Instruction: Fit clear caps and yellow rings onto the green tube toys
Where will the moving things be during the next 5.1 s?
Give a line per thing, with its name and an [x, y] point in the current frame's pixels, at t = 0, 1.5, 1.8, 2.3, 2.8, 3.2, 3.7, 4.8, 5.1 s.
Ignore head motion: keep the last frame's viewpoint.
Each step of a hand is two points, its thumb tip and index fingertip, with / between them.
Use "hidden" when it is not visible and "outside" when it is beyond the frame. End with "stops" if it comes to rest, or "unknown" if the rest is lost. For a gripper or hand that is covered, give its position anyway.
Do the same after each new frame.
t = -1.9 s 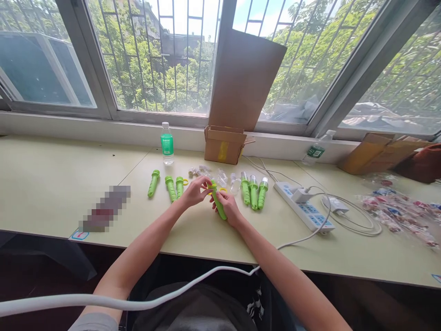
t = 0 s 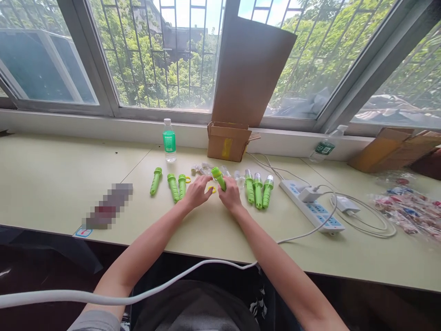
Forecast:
green tube toy: [220, 180] [222, 182] [217, 188] [219, 184] [215, 186] stops
yellow ring: [217, 174] [218, 175] [213, 185] [216, 180] [210, 181] [207, 180] hidden hidden hidden
left hand: [212, 189]/[213, 182] [211, 188]/[212, 181] [207, 186]/[213, 181] [199, 174]/[192, 163] [202, 173]/[194, 164] [201, 172]/[193, 164] [206, 175]/[198, 165] stops
right hand: [221, 186]/[218, 181] [221, 187]/[219, 182] [216, 194]/[212, 185] [218, 190]/[219, 187] [218, 193]/[219, 190] [217, 194]/[219, 193] [216, 192]/[219, 191] [213, 193]/[218, 189] [213, 192]/[217, 187]

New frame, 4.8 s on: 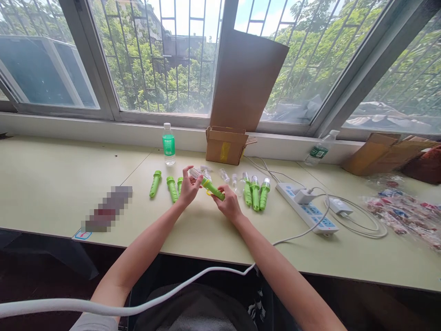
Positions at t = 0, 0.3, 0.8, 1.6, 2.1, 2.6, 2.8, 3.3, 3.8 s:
left hand: [203, 177]/[195, 168] [203, 177]/[195, 168] [204, 178]/[196, 169] [206, 178]/[198, 170] [205, 176]/[197, 170] [205, 177]/[200, 171] [206, 177]/[202, 173] [206, 178]/[205, 178] [205, 178]/[205, 178]
right hand: [212, 195]/[216, 192] [212, 195]/[215, 190] [212, 195]/[216, 190] [213, 195]/[215, 196] [213, 194]/[216, 193] [213, 193]/[214, 203] [213, 193]/[214, 199] [214, 194]/[216, 192] [212, 192]/[215, 203]

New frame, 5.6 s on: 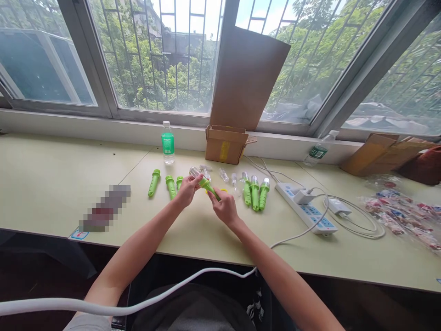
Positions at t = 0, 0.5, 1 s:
green tube toy: [210, 189] [216, 198] [278, 200]
clear plastic cap: [195, 174] [201, 175] [273, 186]
left hand: [204, 176]/[206, 178] [207, 177]/[210, 179] [218, 195]/[218, 192]
right hand: [209, 193]/[209, 197] [210, 196]/[211, 202] [274, 203]/[277, 207]

